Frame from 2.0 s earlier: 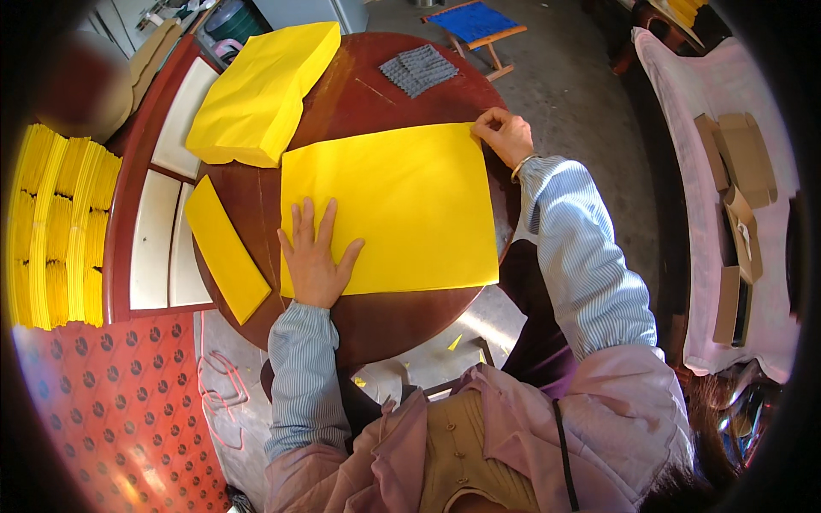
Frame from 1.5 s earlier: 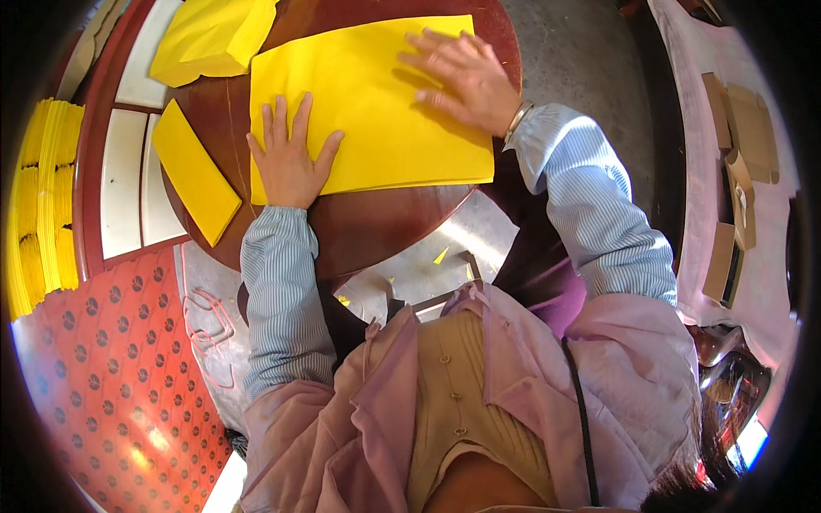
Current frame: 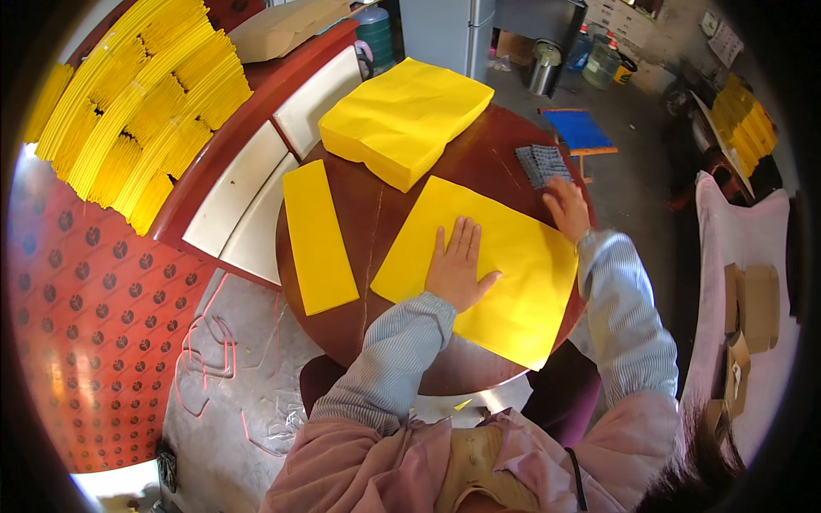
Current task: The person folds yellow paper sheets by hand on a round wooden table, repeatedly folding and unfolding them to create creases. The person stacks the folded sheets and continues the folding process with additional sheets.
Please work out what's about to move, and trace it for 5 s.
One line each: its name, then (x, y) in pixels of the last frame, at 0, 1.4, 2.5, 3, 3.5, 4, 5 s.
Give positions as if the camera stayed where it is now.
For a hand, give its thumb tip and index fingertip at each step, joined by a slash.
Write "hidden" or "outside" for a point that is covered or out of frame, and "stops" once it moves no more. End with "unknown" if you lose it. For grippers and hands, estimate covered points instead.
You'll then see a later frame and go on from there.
thin stack of yellow paper sheets: (477, 269) outside (493, 272) (483, 271) (496, 290) (492, 295) (489, 289)
right hand: (545, 198)/(548, 180) (593, 391)/(587, 381) (541, 344)/(534, 340) (545, 363)/(549, 354) (535, 368)/(528, 362) (530, 364)/(526, 356) (527, 352)/(535, 345)

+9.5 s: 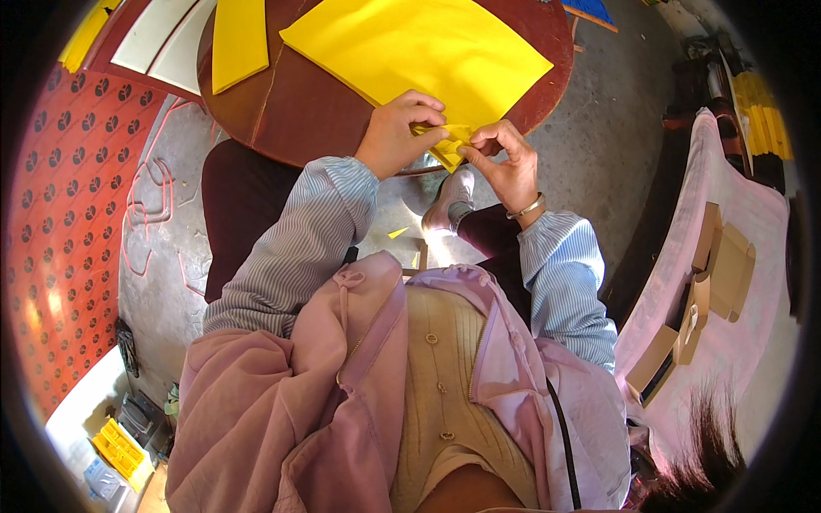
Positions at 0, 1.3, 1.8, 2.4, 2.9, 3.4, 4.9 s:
left hand: (442, 136)/(439, 124) (438, 143)/(443, 130) (446, 154)/(449, 144) (442, 143)/(441, 132) (441, 131)/(437, 122) (435, 138)/(439, 125) (430, 135)/(441, 127)
right hand: (463, 149)/(468, 138) (465, 149)/(469, 144) outside (531, 63)/(533, 56) (462, 165)/(460, 150) (461, 152)/(463, 144) (461, 149)/(467, 144)

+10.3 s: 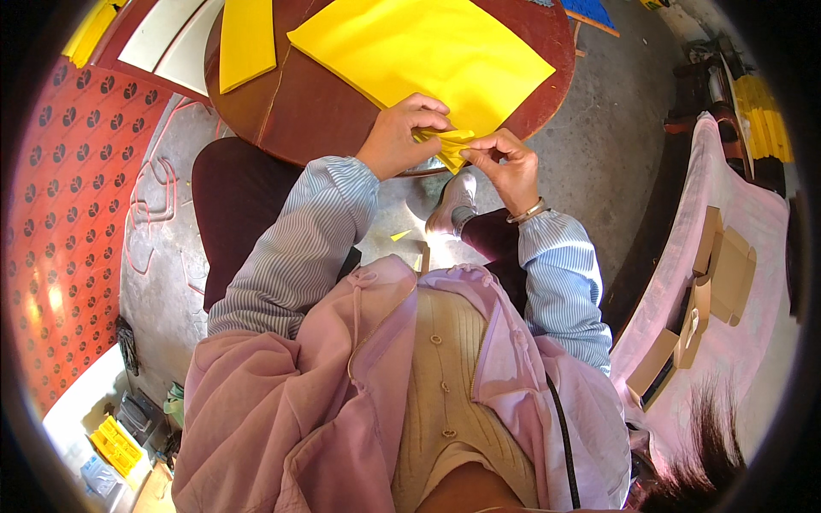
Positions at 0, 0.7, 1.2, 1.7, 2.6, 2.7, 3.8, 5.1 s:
left hand: (437, 140)/(445, 129) (446, 150)/(452, 138) (444, 161)/(454, 148) (445, 140)/(442, 128) stops
right hand: (464, 153)/(469, 146) (515, 86)/(515, 83) outside (479, 156)/(483, 146) (463, 151)/(468, 144) (463, 151)/(469, 144) (464, 151)/(474, 144) (472, 163)/(472, 148)

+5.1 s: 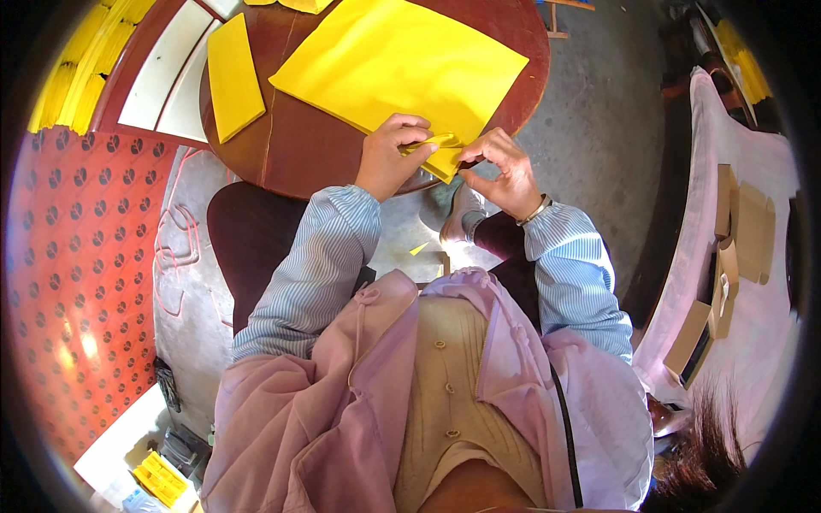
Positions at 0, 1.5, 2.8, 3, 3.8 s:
left hand: (432, 148)/(427, 139) (422, 151)/(429, 139) (424, 157)/(434, 142) (427, 159)/(434, 143) (415, 135)/(418, 125)
right hand: (464, 170)/(460, 155) (456, 158)/(459, 151) (454, 160)/(457, 153) (454, 159)/(458, 152) (446, 162)/(438, 133)

